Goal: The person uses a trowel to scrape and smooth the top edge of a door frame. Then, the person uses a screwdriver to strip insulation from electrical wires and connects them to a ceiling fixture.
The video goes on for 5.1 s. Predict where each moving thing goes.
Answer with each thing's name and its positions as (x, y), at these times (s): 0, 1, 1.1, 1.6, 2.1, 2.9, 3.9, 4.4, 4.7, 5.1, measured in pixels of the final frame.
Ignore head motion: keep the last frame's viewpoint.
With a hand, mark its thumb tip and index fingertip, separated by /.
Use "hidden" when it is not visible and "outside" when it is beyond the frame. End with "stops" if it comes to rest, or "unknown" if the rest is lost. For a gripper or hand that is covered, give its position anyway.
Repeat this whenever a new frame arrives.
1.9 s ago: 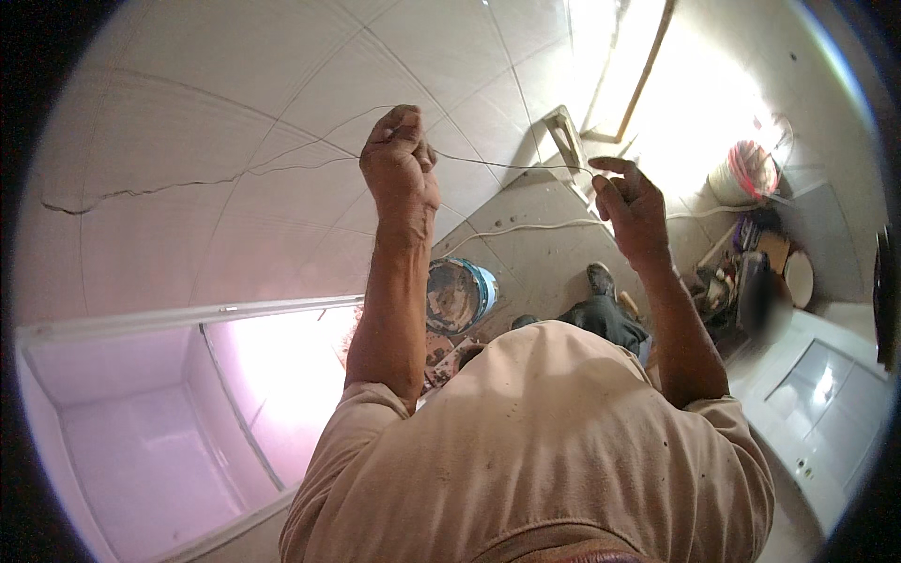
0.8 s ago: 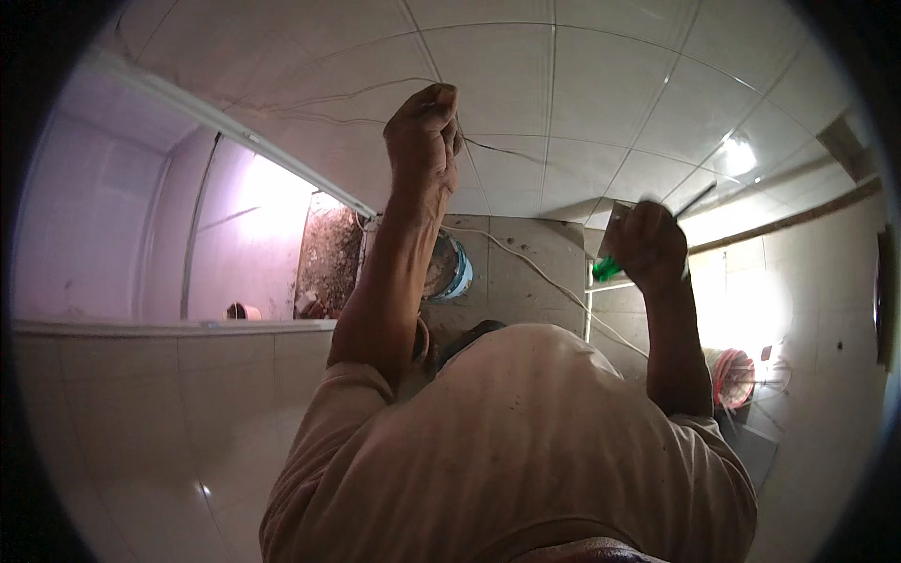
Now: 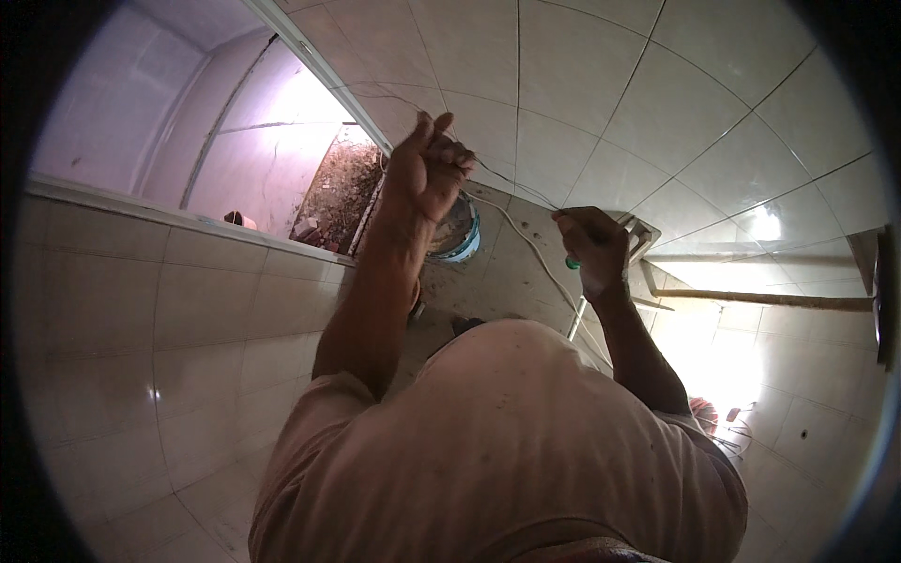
thin bent wire: (486, 166) (366, 194) (360, 194) (353, 172) (398, 63) (390, 139) (398, 57) (417, 171) (393, 177) (382, 187)
green-handled screwdriver: (579, 246) (423, 201) (402, 197) (453, 134) (480, 97) (466, 153) (481, 111) (477, 117) (457, 173) (431, 201)
left hand: (422, 114)/(450, 119) (350, 179)/(368, 177) (353, 184)/(370, 181) (287, 221)/(292, 221) (290, 201)/(293, 207) (317, 190)/(317, 197) (354, 184)/(354, 170) (391, 197)/(401, 198) (372, 190)/(381, 191) (378, 197)/(381, 200)
right hand: (565, 221)/(557, 219) (387, 195)/(392, 200) (364, 198)/(370, 201) (417, 127)/(424, 137) (446, 73)/(453, 79) (472, 81)/(474, 86) (456, 66)/(464, 77) (455, 113)/(439, 100) (421, 180)/(409, 170) (394, 203)/(390, 197)

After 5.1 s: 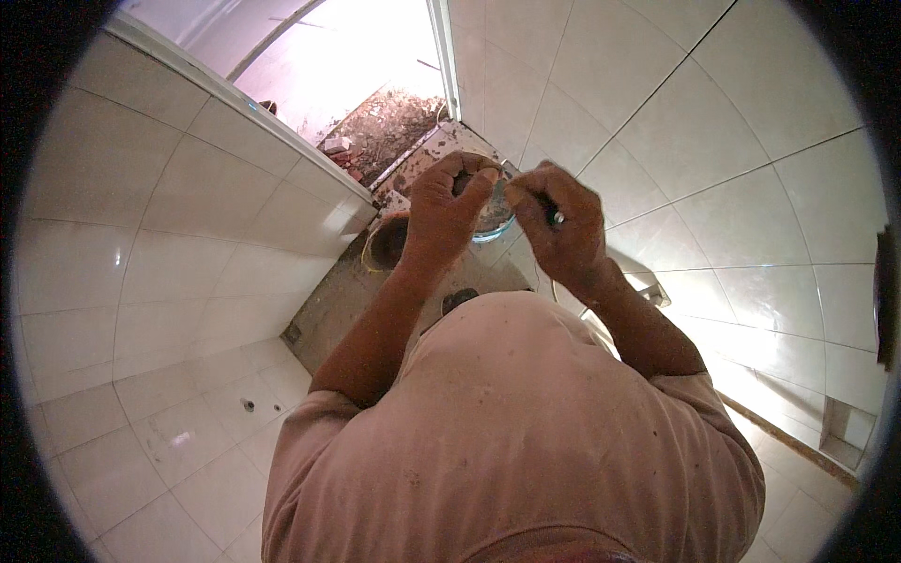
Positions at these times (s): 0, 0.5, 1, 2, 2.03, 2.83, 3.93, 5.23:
thin bent wire: (505, 172) (509, 178) (516, 196) (520, 219) (523, 218) (532, 172) (516, 194) hidden
green-handled screwdriver: (558, 218) (550, 165) (550, 199) (579, 252) (589, 231) (586, 138) (587, 209) (699, 161)
left hand: (492, 177)/(491, 180) (488, 194)/(486, 192) (504, 181)/(499, 182) (497, 197)/(499, 193) (502, 202)/(504, 197) (497, 202)/(501, 192) (497, 175)/(498, 172) (225, 304)/(226, 303)
right hand: (516, 198)/(515, 189) (535, 175)/(534, 180) (522, 223)/(522, 226) (530, 237)/(527, 243) (532, 221)/(531, 227) (543, 168)/(539, 176) (538, 165)/(540, 181) (718, 119)/(711, 122)

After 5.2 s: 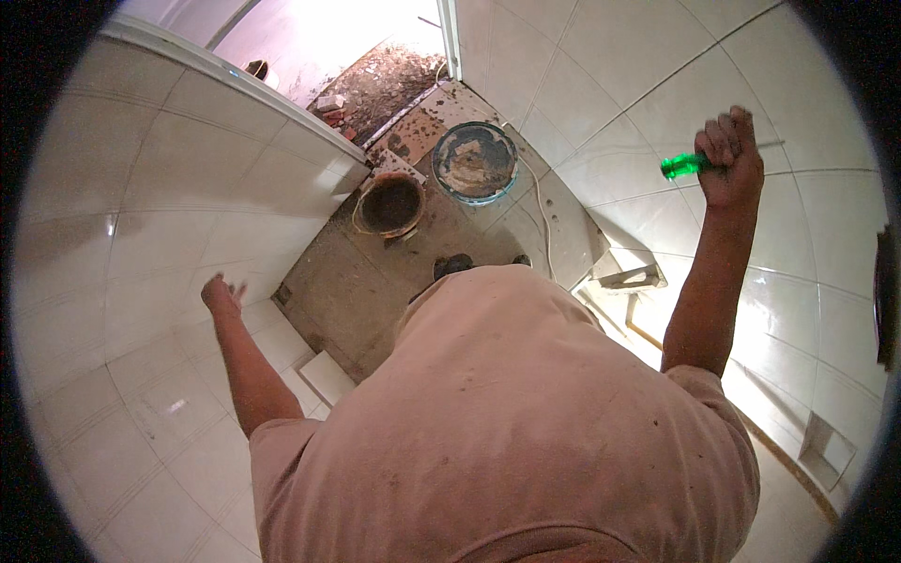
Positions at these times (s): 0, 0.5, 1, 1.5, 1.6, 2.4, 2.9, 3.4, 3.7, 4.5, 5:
thin bent wire: hidden (517, 169) (563, 167) (503, 118) (501, 115) (545, 157) (549, 178) (534, 167) (543, 186) (408, 115) (443, 142)
green-handled screwdriver: (718, 156) (661, 71) (780, 242) (746, 233) (712, 213) (604, 202) (614, 218) (585, 204) (602, 227) (564, 220) (635, 232)
left hand: (211, 273)/(212, 272) (479, 165)/(476, 172) (396, 103)/(401, 118) (445, 35)/(456, 47) (459, 32)/(468, 46) (540, 159)/(554, 147) (531, 147)/(551, 153) (530, 146)/(524, 167) (523, 98)/(545, 121) (372, 22)/(360, 51) outside/(388, 6)
right hand: (744, 115)/(736, 117) outside (801, 208)/(795, 212) (724, 195)/(727, 188) (683, 172)/(682, 163) (557, 173)/(549, 171) (568, 186)/(557, 186) (538, 212)/(537, 208) (557, 219)/(550, 221) (519, 231)/(492, 197) (534, 267)/(513, 239)

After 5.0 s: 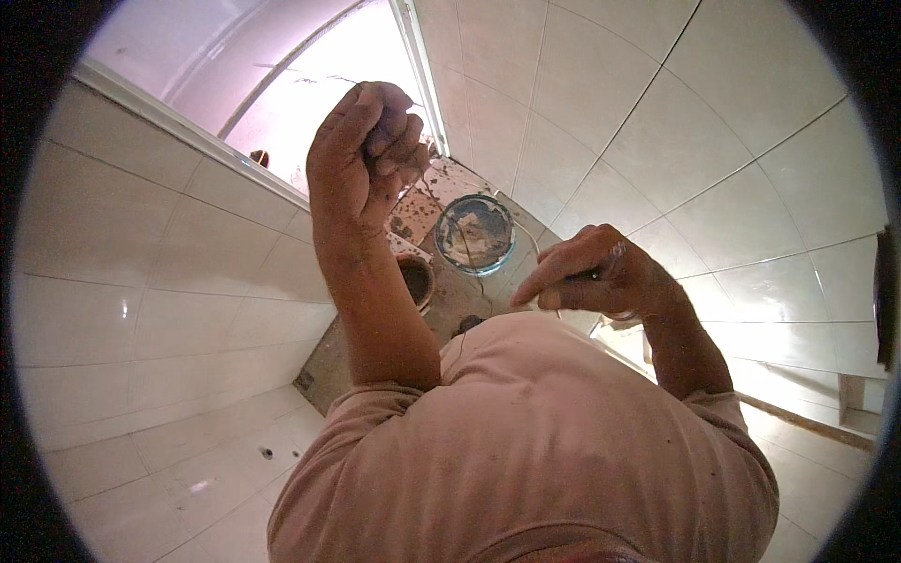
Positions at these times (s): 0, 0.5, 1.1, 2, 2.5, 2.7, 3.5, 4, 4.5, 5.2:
thin bent wire: (450, 218) (425, 194) (454, 191) (568, 195) (595, 179) (611, 173) (601, 205) (602, 208) (568, 205) (567, 195)
green-handled screwdriver: (614, 262) (592, 259) (598, 221) (662, 229) (671, 189) (679, 175) (655, 181) (669, 209) (642, 142) (627, 184)
left hand: (370, 100)/(393, 110) (318, 140)/(330, 144) (381, 141)/(382, 162) (564, 186)/(574, 199) (579, 202)/(567, 204) (582, 207)/(577, 212) (582, 252)/(581, 245) (560, 230)/(563, 232) (561, 234)/(560, 241) (544, 215)/(530, 221)
right hand: (537, 309)/(516, 290) (542, 248)/(536, 258) (531, 209)/(529, 218) (610, 205)/(601, 212) (640, 144)/(635, 149) (658, 123)/(649, 128) (633, 144)/(622, 148) (647, 178)/(639, 190) (598, 154)/(613, 146) (596, 143)/(592, 154)

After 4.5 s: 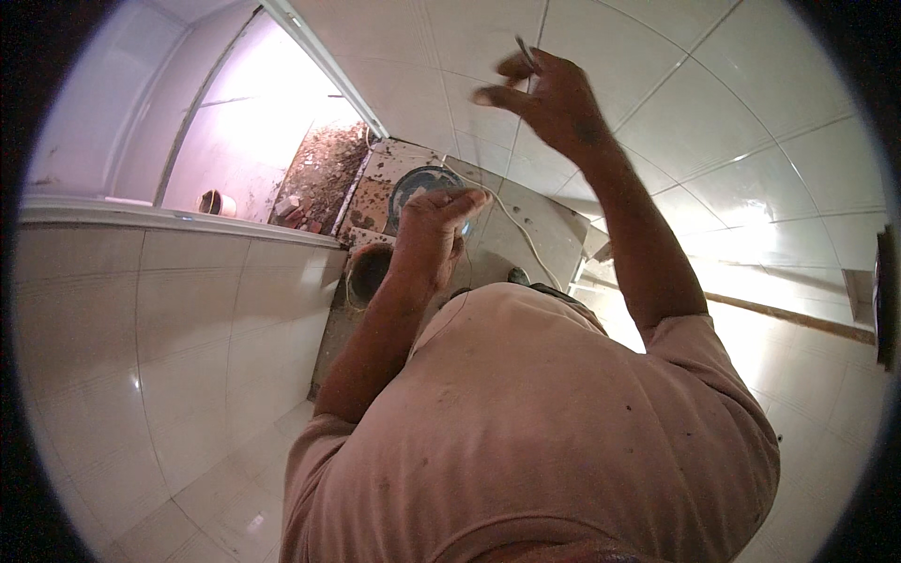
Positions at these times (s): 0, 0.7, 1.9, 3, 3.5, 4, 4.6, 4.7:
thin bent wire: (476, 162) (472, 152) (447, 154) (426, 148) (422, 99) (399, 109) (424, 104) (444, 130)
green-handled screwdriver: (536, 69) (534, 120) (519, 170) (507, 153) (530, 99) (492, 168) (567, 61) (547, 95)
left hand: (476, 195)/(481, 201) (455, 180)/(442, 191) (432, 151)/(440, 158) (409, 101)/(403, 114) (405, 106)/(414, 114) (370, 95)/(389, 95) (327, 171)/(337, 175) (344, 199)/(353, 196)
right hand: (487, 99)/(507, 84) (485, 88)/(487, 100) (468, 166)/(465, 166) (458, 158)/(451, 157) (478, 108)/(466, 104) (435, 142)/(432, 124) (516, 69)/(505, 72) (505, 94)/(495, 98)

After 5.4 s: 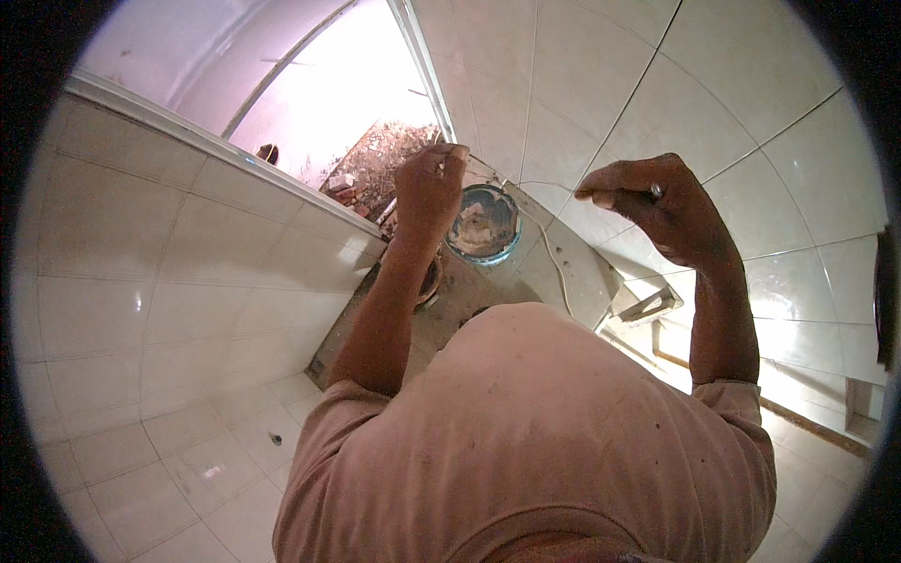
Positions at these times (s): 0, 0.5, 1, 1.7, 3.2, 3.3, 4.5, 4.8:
thin bent wire: (521, 183) (523, 203) (539, 159) (483, 157) (484, 126) (483, 127) (486, 101) (499, 83)
green-handled screwdriver: (656, 194) (635, 190) (682, 184) (545, 166) (543, 157) (544, 157) (561, 134) (605, 140)
left hand: (459, 151)/(457, 144) (429, 195)/(436, 206) (441, 140)/(451, 158) (482, 129)/(486, 141) (486, 136)/(491, 136) (486, 138)/(490, 136) (484, 90)/(471, 96) (462, 74)/(465, 81)
right hand: (601, 194)/(590, 190) (601, 197)/(594, 203) (630, 170)/(628, 184) (490, 177)/(503, 179) (493, 144)/(491, 140) (491, 144)/(490, 140) (517, 130)/(506, 118) (581, 125)/(561, 110)

